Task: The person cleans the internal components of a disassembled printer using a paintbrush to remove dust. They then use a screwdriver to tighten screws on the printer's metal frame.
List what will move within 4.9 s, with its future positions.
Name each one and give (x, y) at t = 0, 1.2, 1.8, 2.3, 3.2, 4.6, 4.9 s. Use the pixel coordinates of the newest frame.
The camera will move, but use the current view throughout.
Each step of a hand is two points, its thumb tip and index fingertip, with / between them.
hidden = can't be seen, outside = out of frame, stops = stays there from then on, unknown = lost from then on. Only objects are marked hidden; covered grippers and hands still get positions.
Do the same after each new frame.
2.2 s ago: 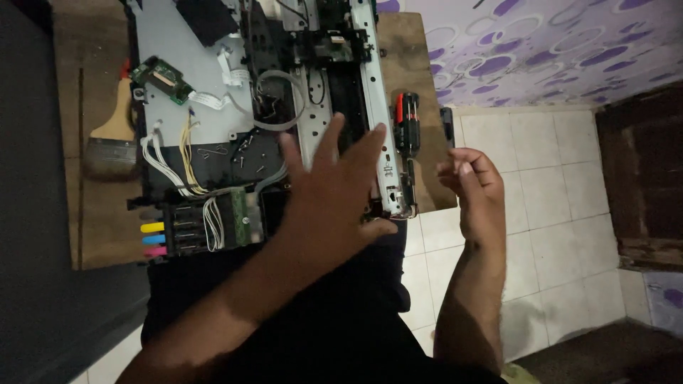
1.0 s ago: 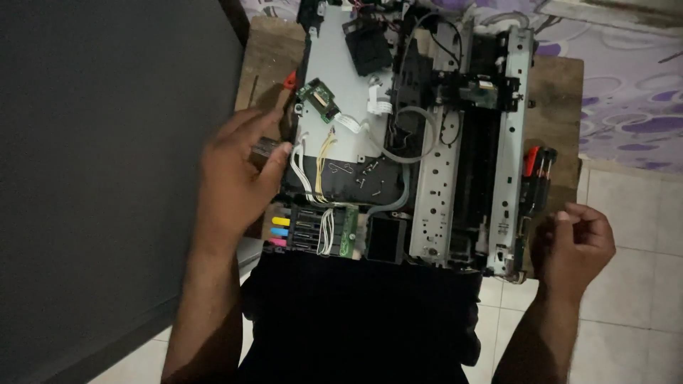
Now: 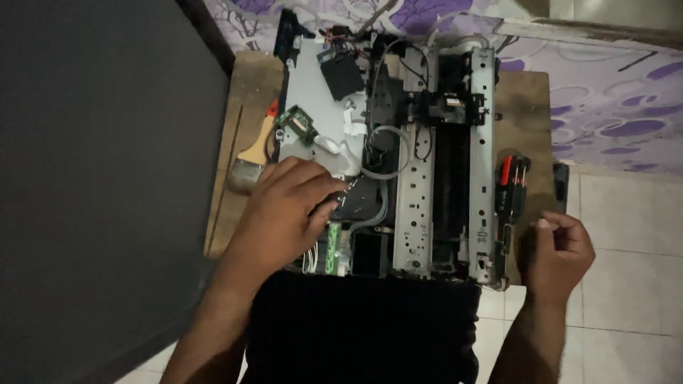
black and red multi-bit screwdriver: (512, 192) (512, 192) (512, 192) (516, 189) (567, 202) outside outside
left hand: (332, 203)/(343, 187) (359, 205)/(364, 203) (371, 194)/(374, 187) (338, 221)/(344, 210) (457, 341)/(468, 333) (499, 300)/(503, 297) (512, 294)/(508, 294)
right hand: (544, 224)/(545, 215) (546, 225)/(545, 217) (542, 221)/(546, 214) (511, 199)/(529, 194) (570, 208)/(558, 196) (613, 368)/outside (614, 360)/outside

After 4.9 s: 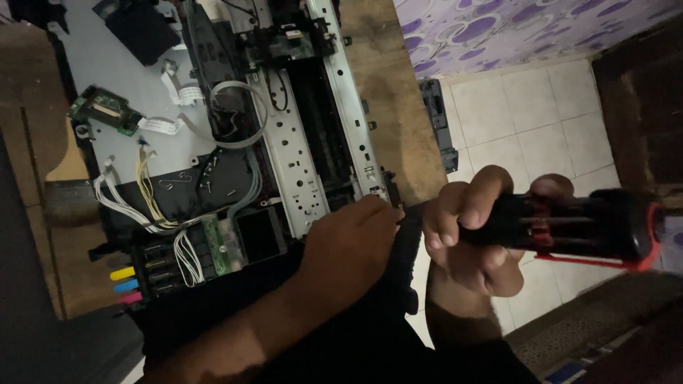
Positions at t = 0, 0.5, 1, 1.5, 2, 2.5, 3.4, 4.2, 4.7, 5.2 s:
black and red multi-bit screwdriver: (542, 224) (535, 203) (506, 183) (496, 182) (493, 184) (490, 199) (472, 199) (465, 214) (469, 213) (473, 222)
left hand: (402, 220)/(400, 222) (384, 224)/(391, 173) (372, 225)/(380, 163) (371, 223)/(379, 168) (372, 220)/(374, 176) (374, 223)/(376, 174) stops
right hand: (489, 249)/(539, 199) (489, 227)/(532, 172) (465, 208)/(500, 157) (457, 208)/(490, 157) (455, 209)/(486, 160) (432, 201)/(490, 171) (480, 233)/(532, 171) (428, 248)/(475, 165) (464, 235)/(465, 156) (472, 245)/(462, 193)

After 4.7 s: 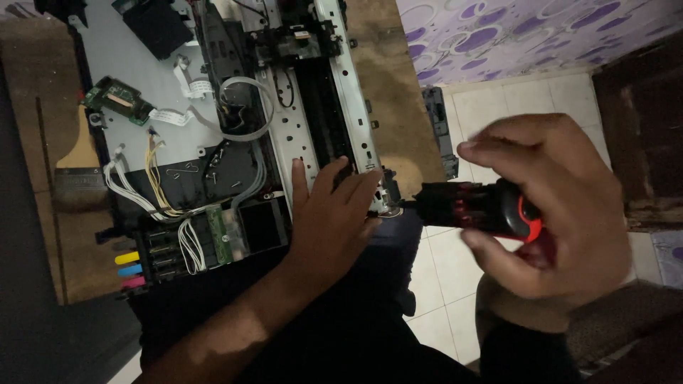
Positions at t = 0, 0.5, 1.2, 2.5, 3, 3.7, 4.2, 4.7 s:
black and red multi-bit screwdriver: (470, 206) (473, 214) (471, 198) (466, 192) (465, 192) (473, 197) stops
right hand: (464, 225)/(467, 149) (472, 235)/(463, 183) (424, 234)/(473, 136) (432, 212)/(467, 142) (436, 216)/(469, 136) (429, 217)/(480, 126) (435, 219)/(470, 136) (463, 211)/(488, 136)

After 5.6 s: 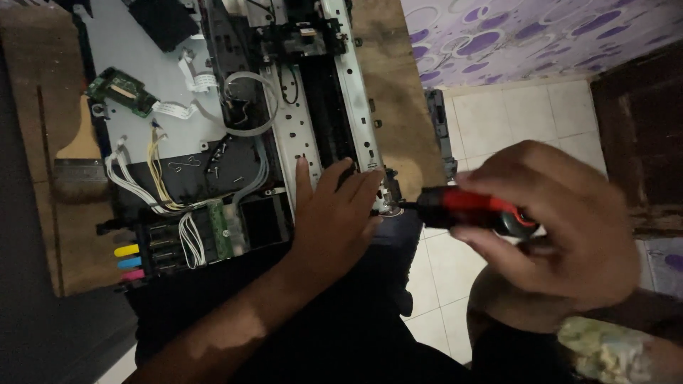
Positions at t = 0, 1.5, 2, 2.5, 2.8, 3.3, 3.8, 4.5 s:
black and red multi-bit screwdriver: (467, 209) (474, 199) (476, 184) (474, 180) (465, 204) (467, 198) (473, 219) (472, 201)
right hand: (450, 232)/(465, 181) (437, 212)/(491, 141) (440, 202)/(480, 138) (429, 190)/(491, 156) (446, 229)/(464, 177) (456, 233)/(471, 177) (459, 243)/(470, 196) (451, 235)/(483, 177)

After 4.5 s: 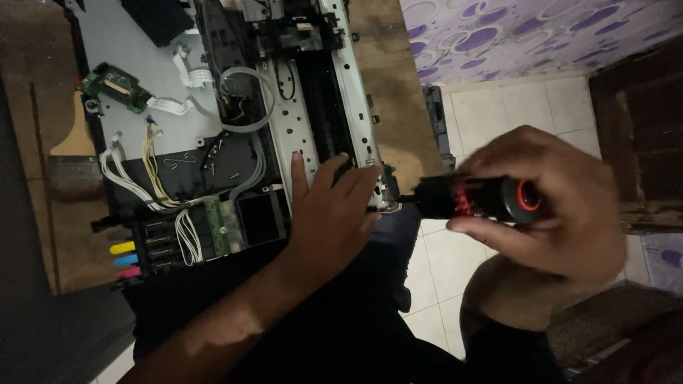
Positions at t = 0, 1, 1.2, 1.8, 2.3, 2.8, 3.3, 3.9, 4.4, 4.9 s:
black and red multi-bit screwdriver: (467, 198) (463, 191) (463, 190) (482, 208) (520, 216) (558, 214) (582, 186) (556, 166) (547, 174) (553, 169)
left hand: (374, 218)/(377, 170) (375, 220)/(378, 171) (375, 218)/(376, 170) (327, 211)/(325, 170) (216, 190)/(228, 189) (198, 178)/(238, 166) (354, 180)/(377, 173) (382, 183)/(397, 156) (378, 179)/(401, 162) (396, 175)/(417, 156)
right hand: (446, 232)/(477, 174) (431, 212)/(464, 162) (435, 209)/(472, 161) (440, 212)/(446, 170) (527, 228)/(517, 203) (548, 219)/(530, 199) (561, 202)/(539, 179) (536, 178)/(512, 159) (499, 194)/(488, 160) (505, 193)/(493, 157)

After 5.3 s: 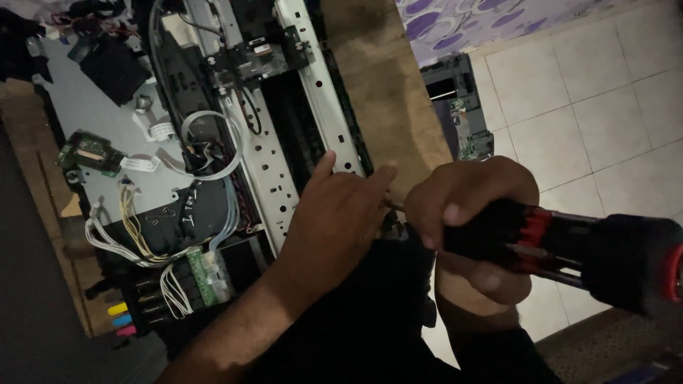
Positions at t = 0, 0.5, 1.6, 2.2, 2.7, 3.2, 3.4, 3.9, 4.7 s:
black and red multi-bit screwdriver: (539, 241) (522, 247) (532, 233) (545, 242) (510, 183) (497, 163) (492, 162) (481, 165) (445, 188)
left hand: (377, 203)/(391, 174) (382, 208)/(388, 174) (386, 207)/(391, 178) (392, 216)/(391, 175) (318, 208)/(352, 177) (314, 206)/(344, 179) (315, 207)/(344, 180) (314, 206)/(344, 181) (386, 209)/(387, 194)
right hand: (471, 268)/(456, 218) (445, 266)/(440, 227) (469, 259)/(456, 211) (482, 264)/(471, 212) (464, 207)/(452, 170) (453, 191)/(439, 159) (446, 188)/(434, 158) (437, 185)/(425, 159) (388, 201)/(398, 178)

